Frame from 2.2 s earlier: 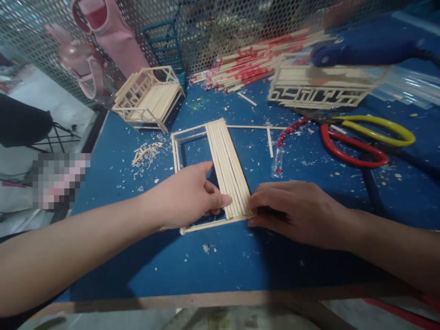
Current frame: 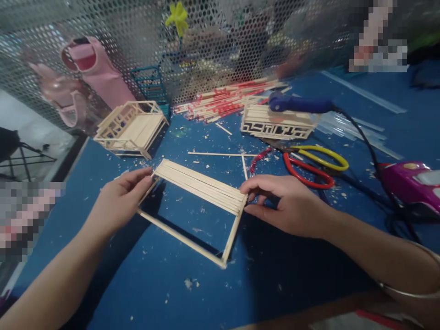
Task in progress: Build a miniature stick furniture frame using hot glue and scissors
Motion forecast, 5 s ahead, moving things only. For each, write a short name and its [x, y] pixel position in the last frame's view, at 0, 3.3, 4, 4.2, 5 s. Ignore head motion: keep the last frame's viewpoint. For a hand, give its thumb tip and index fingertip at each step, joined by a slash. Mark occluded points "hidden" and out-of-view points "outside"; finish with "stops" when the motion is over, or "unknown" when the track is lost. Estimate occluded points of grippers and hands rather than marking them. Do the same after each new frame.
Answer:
rectangular slatted stick frame: [195, 207] [201, 215] [214, 228] [214, 228] [168, 202]
red and clear plastic wrapper: [255, 162] [255, 162] [255, 162] [254, 174] [252, 215]
left hand: [156, 178]/[155, 174] [144, 205]/[144, 205] [116, 197]/[123, 192] [107, 223]/[114, 229] [150, 206]/[157, 194]
right hand: [248, 206]/[243, 199] [256, 191]/[282, 206] [258, 174]/[249, 179] [258, 182]/[261, 200] [263, 225]/[252, 223]

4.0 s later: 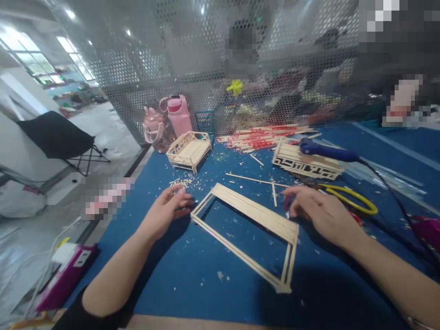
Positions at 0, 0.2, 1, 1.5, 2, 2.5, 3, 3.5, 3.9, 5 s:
rectangular slatted stick frame: [247, 231] [247, 231] [216, 202] [227, 202] [230, 201] [232, 198] [238, 209] stops
long wooden stick: [256, 180] [256, 180] [256, 180] [256, 180] [256, 180] [256, 180] [256, 180] [256, 180] [267, 162] [242, 217]
red and clear plastic wrapper: [287, 204] [283, 208] [266, 227] [289, 268] hidden hidden hidden hidden hidden hidden
left hand: [187, 189]/[185, 188] [186, 202]/[181, 210] [205, 200]/[207, 195] [214, 194]/[214, 188] [216, 179]/[216, 175] [211, 222]/[208, 205] [213, 235]/[210, 208] [192, 219]/[194, 193] [178, 184]/[176, 181] [203, 211]/[196, 196]
right hand: [292, 192]/[282, 197] [293, 197]/[292, 215] [292, 237]/[281, 235] [326, 262]/[338, 279] unknown

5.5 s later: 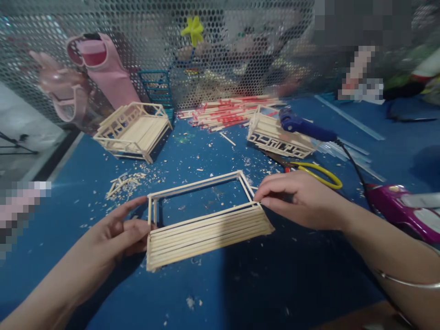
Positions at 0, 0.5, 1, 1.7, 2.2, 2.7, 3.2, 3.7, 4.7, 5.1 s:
long wooden stick: [205, 216] [206, 213] [341, 311] outside outside outside hidden hidden outside outside
scissors with red and yellow handles: [299, 170] [299, 170] [299, 170] [319, 187] [340, 190] [361, 283] [357, 293] [340, 294] [348, 238] [283, 196]
left hand: [155, 223]/[146, 199] [118, 206]/[113, 187] [341, 292]/outside [314, 270]/[296, 277] [334, 265]/[295, 264] [340, 270]/[310, 285] [352, 299]/outside [342, 317]/outside outside [253, 313]/[281, 280]
right hand: [263, 197]/[258, 206] [262, 187]/[258, 196] unknown

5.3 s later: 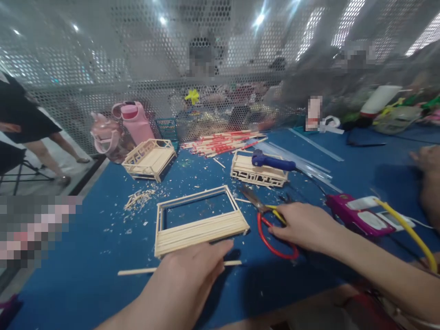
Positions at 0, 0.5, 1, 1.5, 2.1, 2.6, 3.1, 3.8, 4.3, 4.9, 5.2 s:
long wooden stick: [180, 268] [174, 265] [167, 262] [187, 207] [204, 220] [202, 223] [201, 220] [200, 220] [208, 223] [210, 213] [210, 215]
scissors with red and yellow handles: [265, 215] [280, 207] [262, 204] [264, 212] stops
right hand: [270, 223]/[279, 222] [283, 212]/[291, 221] [263, 207]/[277, 217] [226, 204]/[220, 211] [223, 208]/[230, 216] [229, 212]/[234, 220] [238, 206]/[233, 216] [237, 206]/[231, 216] [235, 212]/[229, 221] [240, 199]/[248, 207] [238, 203]/[248, 214]

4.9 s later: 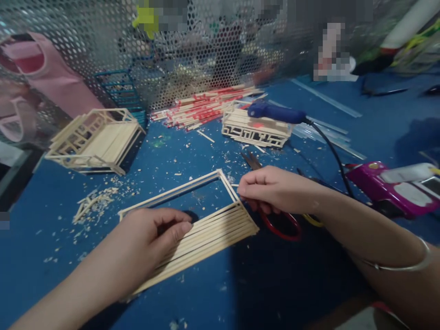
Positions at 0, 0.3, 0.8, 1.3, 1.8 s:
long wooden stick: [196, 223] [197, 223] [197, 225] [198, 236] [190, 235]
right hand: [238, 193]/[252, 205] [237, 198]/[251, 212] [232, 204]/[246, 212] [235, 205]/[250, 225] [228, 206]/[249, 220]

